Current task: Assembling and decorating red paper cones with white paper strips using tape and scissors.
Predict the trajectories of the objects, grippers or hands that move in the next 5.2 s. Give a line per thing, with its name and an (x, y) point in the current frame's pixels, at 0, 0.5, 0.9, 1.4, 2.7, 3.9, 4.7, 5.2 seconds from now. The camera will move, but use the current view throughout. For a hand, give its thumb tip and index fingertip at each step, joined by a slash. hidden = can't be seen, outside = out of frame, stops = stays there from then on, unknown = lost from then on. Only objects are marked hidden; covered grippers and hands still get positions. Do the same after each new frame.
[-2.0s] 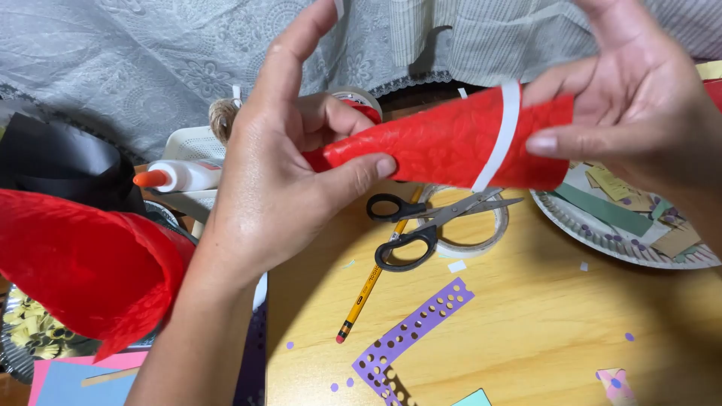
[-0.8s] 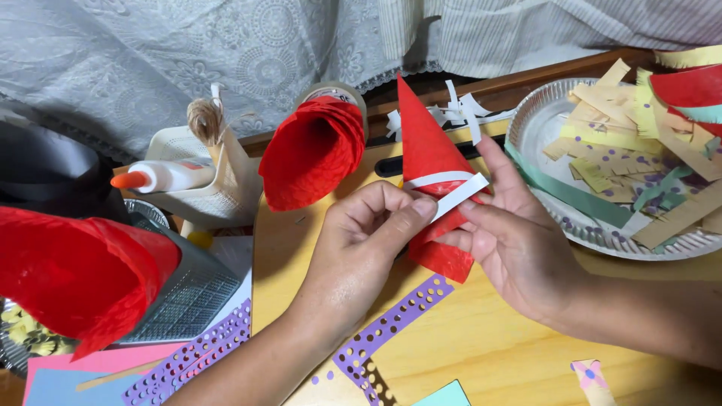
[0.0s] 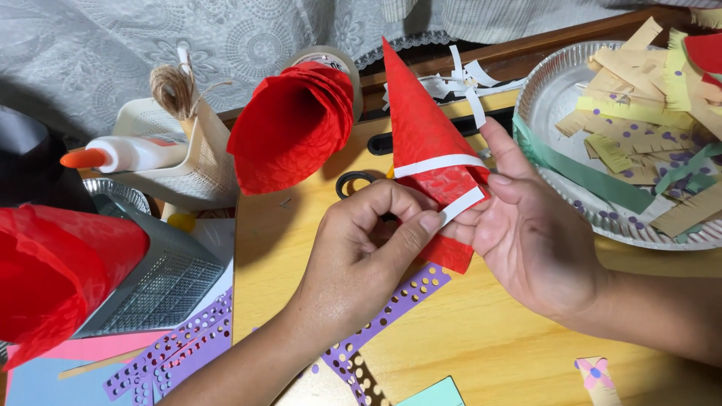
red paper cone with white stripe: (429, 147) (427, 150) (427, 150) (428, 150) (433, 142) (425, 142) (427, 132) (421, 134)
white strip of tape: (458, 206) (462, 209) (462, 212) (463, 212) (464, 212) (466, 212) (466, 217) (469, 222)
white strip of tape: (476, 107) (477, 105) (477, 103) (479, 103) (484, 96) stops
left hand: (437, 216)/(420, 236) (440, 223)/(426, 242) (441, 223)/(424, 244) (441, 225)/(425, 246) (441, 223)/(421, 243) (439, 223)/(420, 243) (442, 226)/(420, 245) (447, 229)/(412, 248)
right hand: (491, 178)/(482, 118) (504, 182)/(483, 117) (506, 183)/(485, 115) (505, 190)/(488, 115) (490, 195)/(495, 110) (483, 196)/(492, 110) (488, 206)/(502, 113) (489, 213)/(504, 114)

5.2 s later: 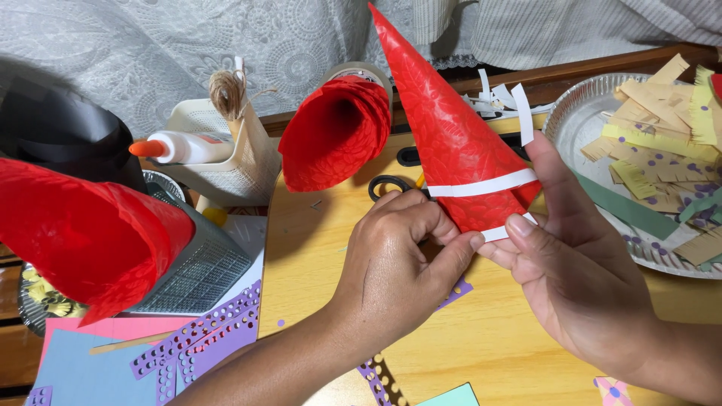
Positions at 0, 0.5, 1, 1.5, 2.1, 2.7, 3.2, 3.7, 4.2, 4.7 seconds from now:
red paper cone with white stripe: (457, 147) (462, 134) (516, 160) (565, 198) (605, 265) (494, 266) (486, 272) (484, 280) (446, 272) (453, 266)
white strip of tape: (499, 232) (517, 206) (558, 203) (582, 195) (549, 198) (521, 201) (517, 210) (507, 207) (490, 206) (481, 192)
white strip of tape: (523, 114) (548, 74) outside outside outside (520, 9) (497, 38) (493, 36) (466, 119) (515, 123)
left hand: (476, 237)/(441, 253) (475, 226)/(424, 254) (491, 185)/(475, 177) (568, 172)/(568, 156) (639, 152)/(606, 153) (510, 188)/(493, 200) (487, 193)/(477, 205) (517, 213)/(512, 193) (488, 198)/(475, 209) (451, 192)/(468, 166)
right hand: (518, 226)/(537, 134) (552, 176)/(562, 97) (567, 192)/outside (605, 174)/outside (642, 165)/outside (538, 214)/(544, 32) (554, 223)/(530, 57) (547, 224)/(519, 53) (551, 202)/(500, 119) (580, 156)/(542, 107)

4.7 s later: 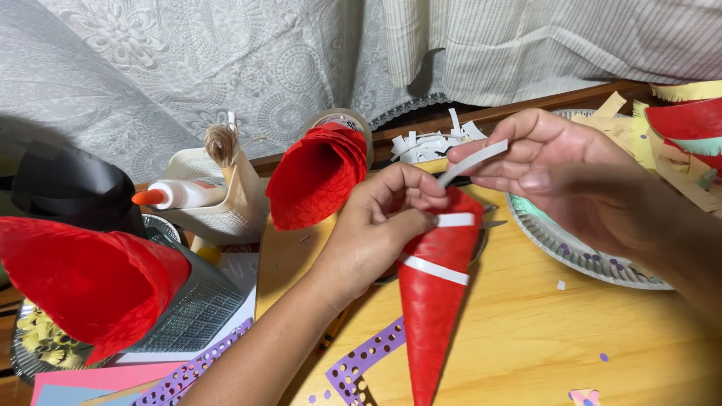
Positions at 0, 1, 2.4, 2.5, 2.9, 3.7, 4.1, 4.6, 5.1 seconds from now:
red paper cone with white stripe: (433, 288) (517, 296) (481, 199) (482, 195) (508, 274) (497, 147) (439, 179) (406, 191) (474, 189)
white strip of tape: (452, 220) (565, 260) (518, 152) (515, 147) (490, 210) (528, 72) (503, 143) (472, 180) (533, 170)
white strip of tape: (474, 160) (486, 208) (426, 81) (417, 93) (482, 166) (386, 94) (332, 52) (339, 55) (409, 108)
left hand: (427, 220)/(439, 198) (466, 247)/(455, 248) (441, 246)/(419, 119) (444, 249)/(414, 118) (439, 204)/(435, 185) (438, 225)/(352, 72) (355, 197)/(323, 70) (343, 192)/(322, 69) (378, 163)/(368, 147)
right hand: (526, 186)/(494, 146) (532, 181)/(498, 92) (587, 127)/(551, 169) (568, 234)/(522, 196) (545, 234)/(502, 212) (571, 140)/(550, 77) (545, 154)/(540, 154) (499, 186)/(497, 167) (519, 183)/(490, 142)

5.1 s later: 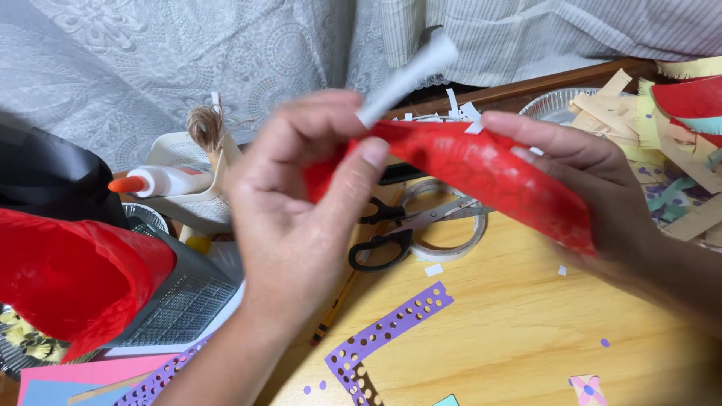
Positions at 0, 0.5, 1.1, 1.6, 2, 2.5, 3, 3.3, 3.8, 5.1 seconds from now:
red paper cone with white stripe: (474, 171) (501, 226) (473, 125) (433, 151) (446, 127) (477, 112) (461, 134) (447, 146) (472, 118) (477, 288)
white strip of tape: (536, 151) (531, 144) (500, 181) (497, 176) (495, 172) (518, 158) (491, 149) (490, 151) (538, 127) hidden
white strip of tape: (406, 81) (223, 35) (313, 54) (467, 97) (599, 135) (454, 169) (460, 191) (472, 220) (505, 268) (657, 239)
left hand: (373, 143)/(361, 125) (302, 133)/(218, 69) (446, 215)/(339, 98) (421, 219)/(380, 100) (449, 212)/(508, 180) (420, 186)/(412, 186) (424, 191)/(412, 201) (441, 214)/(425, 219) (484, 261)/(462, 258) (521, 195)/(554, 242)
right hand: (522, 164)/(491, 122) (545, 197)/(514, 206) (514, 178)/(509, 168) (471, 227)/(447, 199) (511, 186)/(517, 181) (508, 151)/(457, 151) (519, 154)/(466, 163) (508, 148)/(473, 162) (511, 150)/(492, 136) (540, 203)/(525, 126)

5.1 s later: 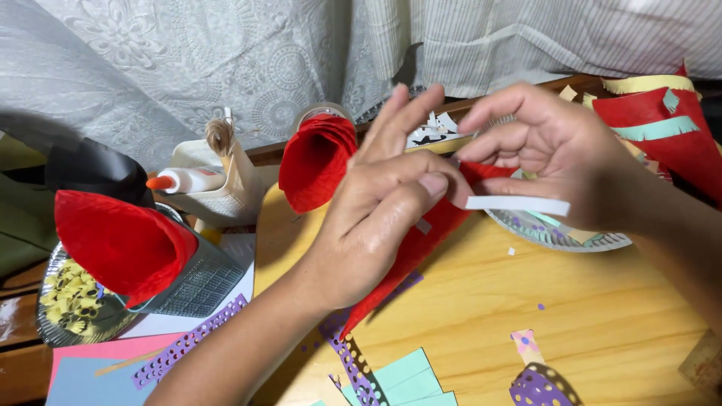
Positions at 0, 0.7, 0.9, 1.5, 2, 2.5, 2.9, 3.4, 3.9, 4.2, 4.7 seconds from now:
red paper cone with white stripe: (420, 246) (409, 256) (412, 271) (397, 269) (382, 268) (394, 266) (394, 270) (395, 275) stops
white strip of tape: hidden hidden (435, 235) (414, 220) (395, 207) (412, 207) (388, 209) (390, 214) (397, 219) stops
white strip of tape: (517, 204) (443, 206) (442, 199) (520, 153) (484, 207) (455, 208) (443, 213) (444, 223) (434, 224) stops
left hand: (437, 179)/(465, 211) (408, 207)/(434, 209) (399, 215)/(436, 207) (484, 315)/(506, 250) (415, 202)/(417, 194) (408, 198)/(420, 191) (419, 208)/(429, 210) (419, 216)/(422, 222) (421, 220)/(428, 228) stops
right hand: (479, 191)/(467, 134) (455, 207)/(448, 210) (453, 204)/(443, 207) (529, 159)/(527, 165) (477, 220)/(471, 224) (461, 221)/(463, 219) (450, 221)/(449, 224) (449, 226)/(459, 233) (437, 226)/(447, 236) stops

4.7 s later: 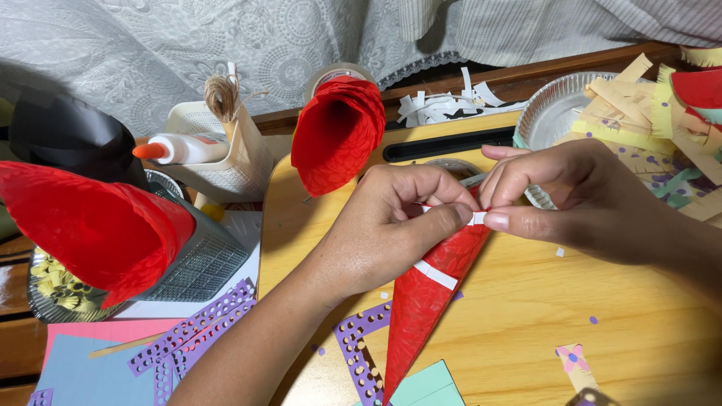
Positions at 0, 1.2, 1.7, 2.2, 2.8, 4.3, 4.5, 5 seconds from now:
red paper cone with white stripe: (426, 284) (418, 303) (422, 317) (433, 287) (445, 277) (453, 288) (450, 288) (448, 299)
white strip of tape: (434, 210) (442, 213) (455, 224) (438, 204) (433, 202) (446, 211) (437, 214) (443, 219)
white strip of tape: (479, 218) (497, 210) (496, 215) (507, 196) (502, 199) (506, 213) (502, 213) (483, 222)
left hand: (469, 208)/(474, 222) (464, 213)/(464, 229) (471, 222)/(462, 234) (468, 202)/(468, 216) (466, 198)/(468, 214) (491, 214)/(478, 217) (496, 218)/(479, 229) (498, 226)/(487, 237)
right hand: (489, 223)/(494, 232) (498, 188)/(477, 209) (508, 206)/(507, 217) (541, 197)/(546, 212) (547, 199)/(538, 222) (527, 219)/(541, 238) (531, 215)/(548, 238) (518, 230)/(528, 249)

